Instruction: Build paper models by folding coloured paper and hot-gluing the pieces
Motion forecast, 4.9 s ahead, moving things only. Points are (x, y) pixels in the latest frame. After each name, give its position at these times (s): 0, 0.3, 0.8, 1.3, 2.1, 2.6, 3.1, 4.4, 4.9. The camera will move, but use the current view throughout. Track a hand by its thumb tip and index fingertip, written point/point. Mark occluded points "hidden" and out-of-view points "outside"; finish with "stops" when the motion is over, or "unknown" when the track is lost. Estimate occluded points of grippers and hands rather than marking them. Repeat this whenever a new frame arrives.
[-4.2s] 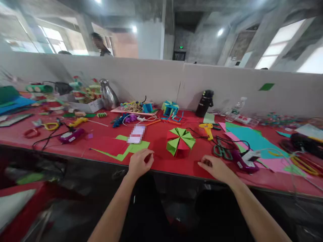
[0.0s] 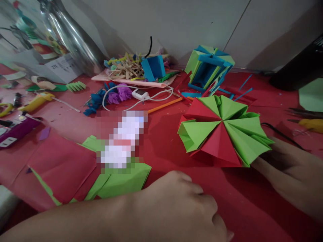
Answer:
red and green folded paper model: (224, 131) (223, 132) (217, 127) (272, 146) hidden hidden hidden hidden (276, 234)
left hand: (225, 236)/(206, 231) (225, 236)/(207, 233) (209, 170)/(183, 178) (228, 196)/(223, 115) (231, 190)/(214, 201) (224, 207)/outside (202, 204)/(205, 237) (192, 183)/(234, 152) (194, 165)/(196, 150)
right hand: (245, 154)/(240, 136) (246, 154)/(240, 137) (247, 146)/(243, 139) outside unknown

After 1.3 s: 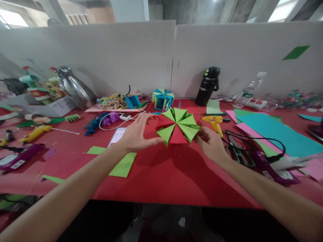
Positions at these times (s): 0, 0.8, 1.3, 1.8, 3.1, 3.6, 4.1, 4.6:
red and green folded paper model: (177, 127) (183, 128) (183, 131) (176, 145) (174, 147) (169, 144) (171, 141) (168, 145)
left hand: (160, 141)/(156, 119) (156, 135)/(154, 140) (153, 138)/(150, 145) (149, 139)/(151, 147) (149, 139)/(157, 126) (151, 137)/(153, 133) (151, 136)/(156, 131) (167, 155)/(178, 129)
right hand: (195, 137)/(193, 137) (205, 136)/(199, 138) (204, 138)/(196, 142) (206, 141)/(199, 127) (199, 146)/(194, 152) (188, 154)/(189, 133) (193, 146)/(190, 139) (193, 141)/(186, 136)

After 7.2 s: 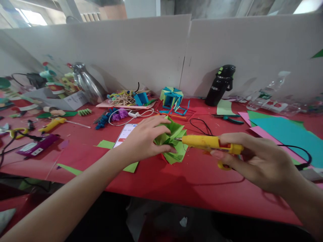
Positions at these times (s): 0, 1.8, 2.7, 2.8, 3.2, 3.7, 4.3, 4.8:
red and green folded paper model: (172, 141) (172, 140) (176, 147) (177, 146) (179, 146) (179, 145) (179, 142) (177, 139)
yellow hot glue gun: (213, 145) (215, 117) stops
left hand: (173, 150)/(170, 137) (171, 147)/(170, 137) (170, 148)/(173, 148) (169, 147)/(174, 150) (174, 151)/(179, 141) (168, 148)/(172, 153) (171, 148)/(174, 153) (171, 148)/(171, 153)
right hand: (217, 154)/(217, 144) (211, 117)/(216, 114) (185, 148)/(182, 152) (183, 149)/(181, 151) (185, 146)/(183, 150) (183, 150)/(182, 154) (185, 149)/(184, 156) (181, 149)/(180, 153)

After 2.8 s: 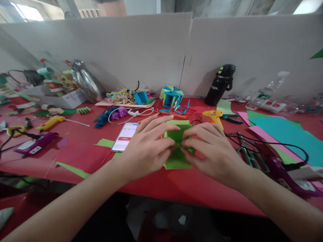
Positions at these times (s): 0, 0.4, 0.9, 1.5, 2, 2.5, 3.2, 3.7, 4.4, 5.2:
red and green folded paper model: (177, 145) (179, 144) (179, 143) (179, 140) (177, 138) (180, 138) stops
yellow hot glue gun: (214, 116) (214, 116) (214, 116) (214, 116) (214, 116) (214, 116) (214, 116) (217, 119) (219, 122) hidden
left hand: (169, 145)/(174, 148) (174, 150)/(179, 140) (169, 146)/(172, 151) (171, 147)/(174, 152) (171, 147)/(171, 151) (174, 154)/(172, 159) (171, 144)/(174, 137) (170, 144)/(173, 137) (170, 143)/(173, 137) (170, 141)/(173, 133)
right hand: (183, 147)/(181, 149) (185, 145)/(184, 148) (183, 148)/(183, 152) (185, 148)/(184, 154) (181, 148)/(180, 152) (191, 144)/(189, 129) (215, 129)/(218, 124) unknown

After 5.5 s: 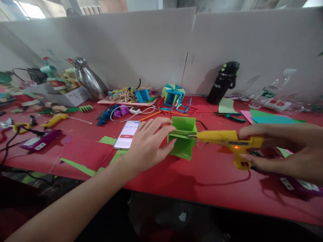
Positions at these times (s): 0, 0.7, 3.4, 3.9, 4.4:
red and green folded paper model: (182, 137) (181, 135) (179, 131) (178, 131) (179, 135)
yellow hot glue gun: hidden (232, 142) (226, 133) (224, 131) (232, 124)

